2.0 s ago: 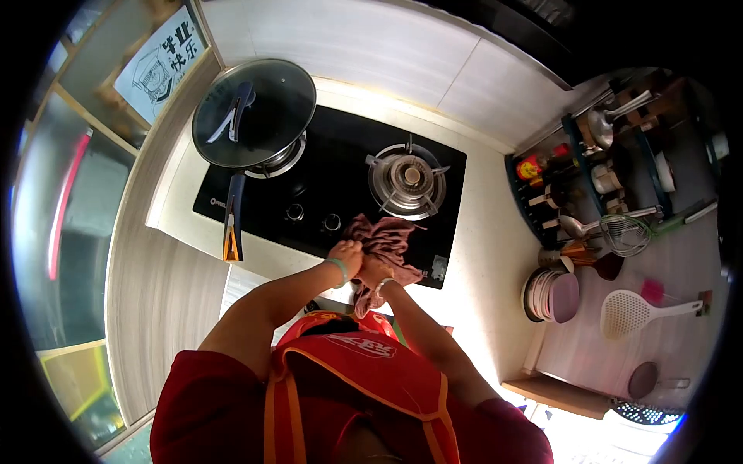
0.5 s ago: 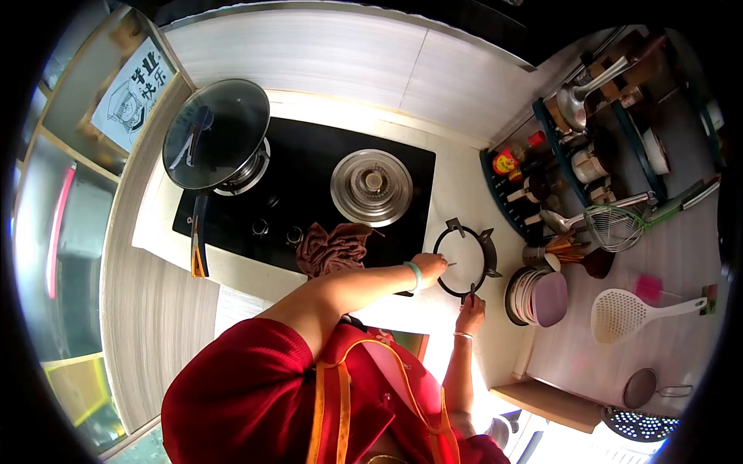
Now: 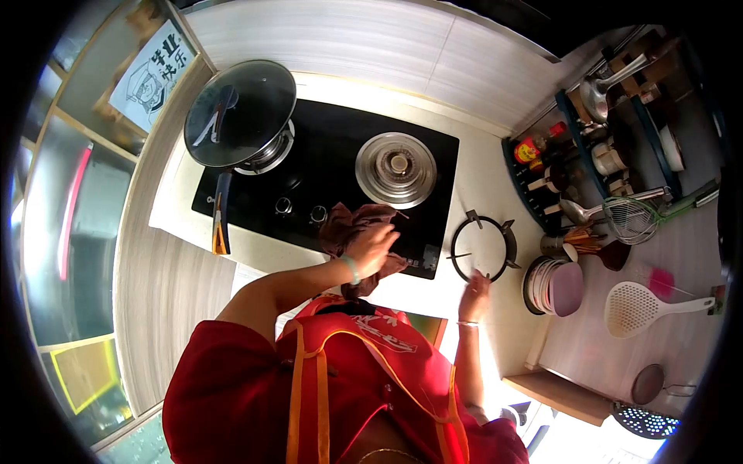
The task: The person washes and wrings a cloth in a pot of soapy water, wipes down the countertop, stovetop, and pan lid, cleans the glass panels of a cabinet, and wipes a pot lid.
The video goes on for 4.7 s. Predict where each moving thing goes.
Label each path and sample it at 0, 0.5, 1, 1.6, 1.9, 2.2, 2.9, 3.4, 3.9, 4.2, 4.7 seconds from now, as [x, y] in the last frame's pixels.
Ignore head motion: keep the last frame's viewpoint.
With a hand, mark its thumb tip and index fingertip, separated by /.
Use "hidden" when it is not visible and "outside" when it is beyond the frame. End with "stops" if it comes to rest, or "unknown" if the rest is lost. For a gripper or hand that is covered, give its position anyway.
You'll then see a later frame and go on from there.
brown cleaning cloth: [355, 232] [361, 244] [384, 204] [427, 186] [431, 152] [429, 148] [420, 135] [355, 138] [351, 190] [384, 230] [368, 265]
left hand: [386, 250]/[394, 232] [346, 243]/[346, 237] [367, 205]/[371, 195] [430, 212]/[432, 195] [454, 187]/[450, 170] [436, 179]/[440, 175] [403, 139]/[410, 140] [361, 151]/[360, 154] [360, 206]/[357, 205] [379, 253]/[378, 249] [355, 295]/[359, 283]
right hand: [472, 280]/[475, 270] [374, 244]/[375, 231] [376, 203]/[381, 191] [431, 181]/[428, 179] [424, 153]/[419, 153] [443, 150]/[437, 141] [417, 137]/[414, 141] [361, 141]/[364, 144] [363, 197]/[367, 200] [380, 246]/[388, 247] [357, 300]/[365, 286]

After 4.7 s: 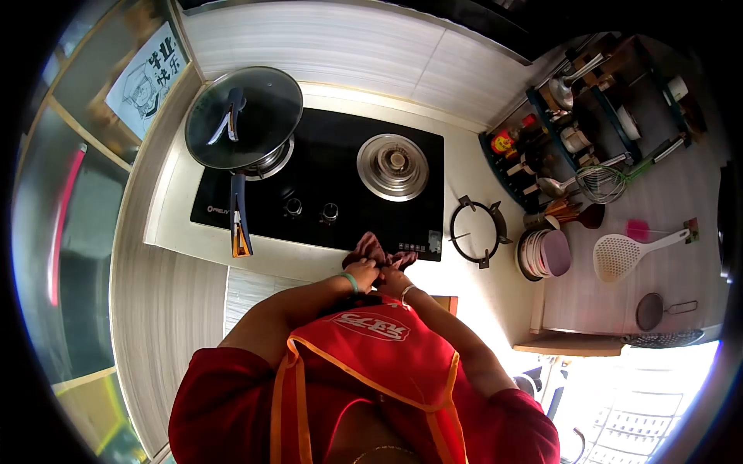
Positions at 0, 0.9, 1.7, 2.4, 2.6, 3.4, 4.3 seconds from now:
brown cleaning cloth: [378, 256] [420, 217] [355, 171] [381, 124] [392, 125] [304, 99] [260, 187]
left hand: [373, 285]/[375, 273] [414, 214]/[421, 202] [346, 175]/[352, 164] [373, 127]/[376, 118] [390, 133]/[392, 127] [314, 109]/[297, 107] [274, 193]/[262, 192]
right hand: [378, 288]/[382, 274] [427, 208]/[424, 198] [353, 181]/[359, 161] [388, 127]/[384, 118] [403, 136]/[399, 128] [301, 124]/[294, 116] [276, 197]/[269, 190]

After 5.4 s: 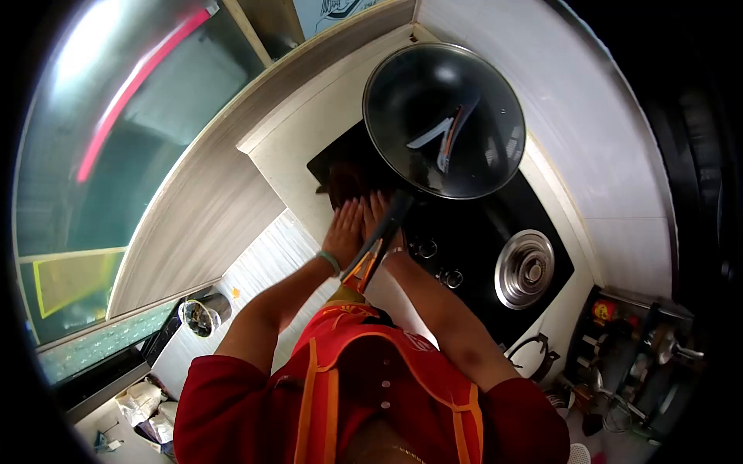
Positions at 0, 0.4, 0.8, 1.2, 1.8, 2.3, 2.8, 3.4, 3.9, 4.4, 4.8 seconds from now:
brown cleaning cloth: [347, 187] [418, 279] [462, 331] [491, 266] [520, 187] [515, 137] [555, 208] [562, 297] [547, 255] [465, 234] [488, 288]
left hand: [359, 231]/[360, 204] [413, 324]/[424, 299] [448, 351]/[471, 338] [474, 277]/[487, 259] [512, 208]/[519, 186] [519, 151]/[507, 136] [569, 228]/[568, 205] [556, 319]/[565, 307] [545, 295]/[554, 266] [456, 232]/[453, 210] [485, 305]/[489, 279]
right hand: [366, 219]/[366, 199] [424, 312]/[430, 294] [471, 350]/[474, 340] [475, 284]/[489, 265] [504, 206]/[515, 187] [505, 147]/[506, 132] [550, 210]/[551, 201] [548, 297]/[556, 293] [538, 269]/[548, 254] [447, 239]/[444, 219] [469, 297]/[476, 280]

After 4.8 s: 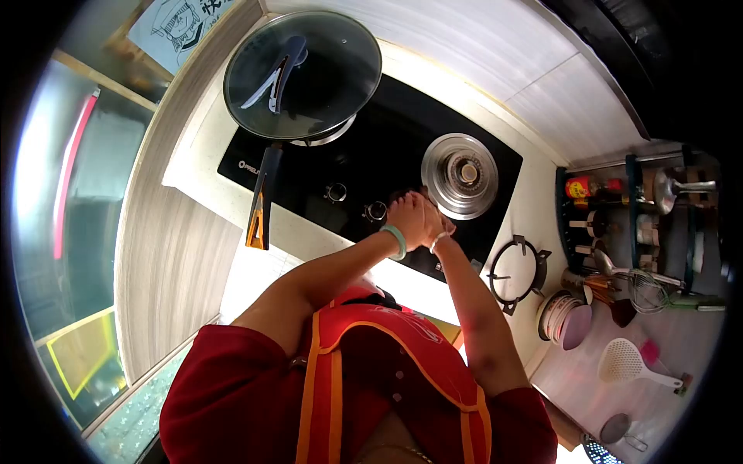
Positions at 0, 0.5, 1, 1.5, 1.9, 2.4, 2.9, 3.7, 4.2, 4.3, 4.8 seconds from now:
brown cleaning cloth: [420, 206] [432, 312] [437, 211] [399, 123] [410, 200] [432, 208] [427, 199] [424, 306] [422, 265] [393, 255] [368, 171]
left hand: [422, 224]/[414, 196] [425, 317]/[445, 295] [432, 202]/[443, 169] [392, 129]/[390, 107] [402, 200]/[404, 191] [425, 204]/[430, 197] [426, 195]/[429, 191] [422, 301]/[434, 291] [404, 263]/[413, 252] [370, 257]/[379, 243] [358, 178]/[354, 160]
right hand: [406, 223]/[406, 204] [429, 311]/[427, 302] [436, 193]/[427, 184] [396, 126]/[388, 115] [404, 201]/[403, 186] [430, 209]/[430, 197] [422, 201]/[430, 186] [429, 308]/[428, 293] [401, 273]/[413, 250] [379, 265]/[380, 243] [366, 174]/[374, 158]

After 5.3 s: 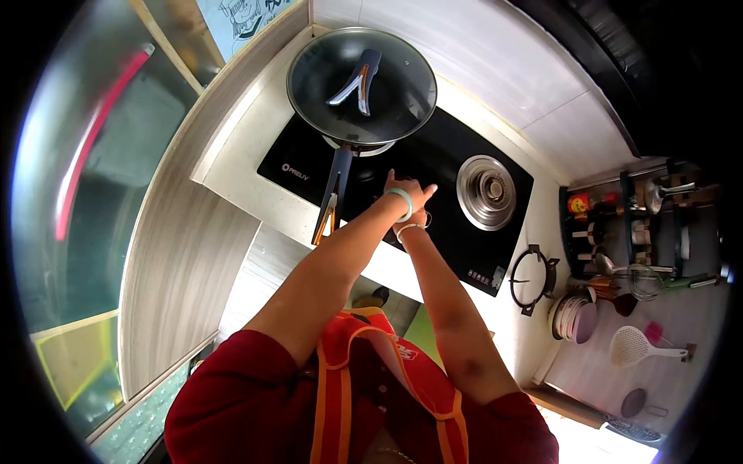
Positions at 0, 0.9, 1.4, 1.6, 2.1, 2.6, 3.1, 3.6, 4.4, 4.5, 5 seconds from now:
brown cleaning cloth: [407, 190] [425, 262] [446, 200] [410, 194] [380, 174] [364, 196] [454, 283] [487, 238] [432, 198] [430, 200] [397, 227]
left hand: [434, 186]/[411, 188] [447, 276]/[434, 259] [458, 216]/[442, 199] [431, 233]/[419, 210] [375, 215]/[365, 188] [342, 223]/[333, 200] [439, 297]/[445, 279] [478, 227]/[484, 208] [419, 201]/[416, 196] [415, 217]/[412, 212] [387, 257]/[382, 244]
right hand: [391, 204]/[405, 182] [421, 280]/[424, 260] [435, 201]/[432, 188] [414, 207]/[408, 191] [383, 185]/[376, 170] [338, 221]/[334, 207] [437, 295]/[440, 278] [487, 236]/[484, 221] [422, 200]/[419, 193] [420, 202]/[415, 199] [387, 250]/[386, 247]

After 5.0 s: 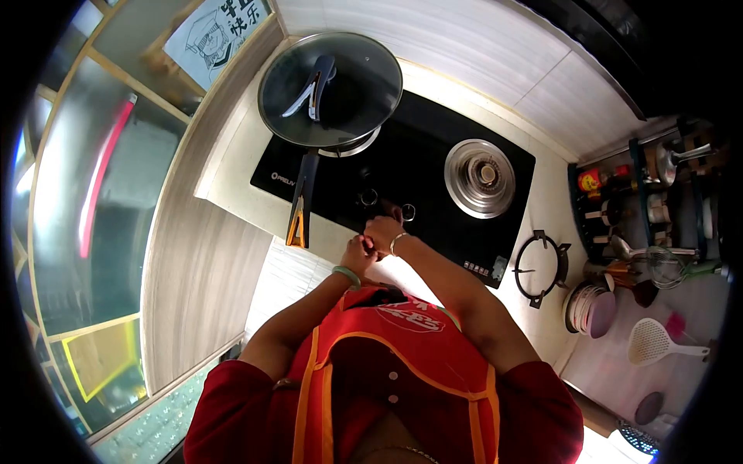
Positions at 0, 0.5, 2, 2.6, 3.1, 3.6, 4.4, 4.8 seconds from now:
brown cleaning cloth: [382, 223] [353, 223] [428, 269] [371, 224] [488, 284] [434, 281] [242, 253] [300, 193]
left hand: [375, 253]/[369, 240] [340, 236]/[333, 224] [412, 289]/[415, 277] [368, 246]/[362, 232] [473, 294]/[475, 286] [417, 293]/[422, 279] [232, 232]/[235, 218] [293, 162]/[296, 144]
right hand: [373, 246]/[372, 243] [339, 227]/[330, 222] [418, 285]/[420, 274] [369, 252]/[367, 233] [476, 295]/[480, 283] [423, 293]/[428, 281] [232, 245]/[243, 229] [313, 172]/[322, 161]

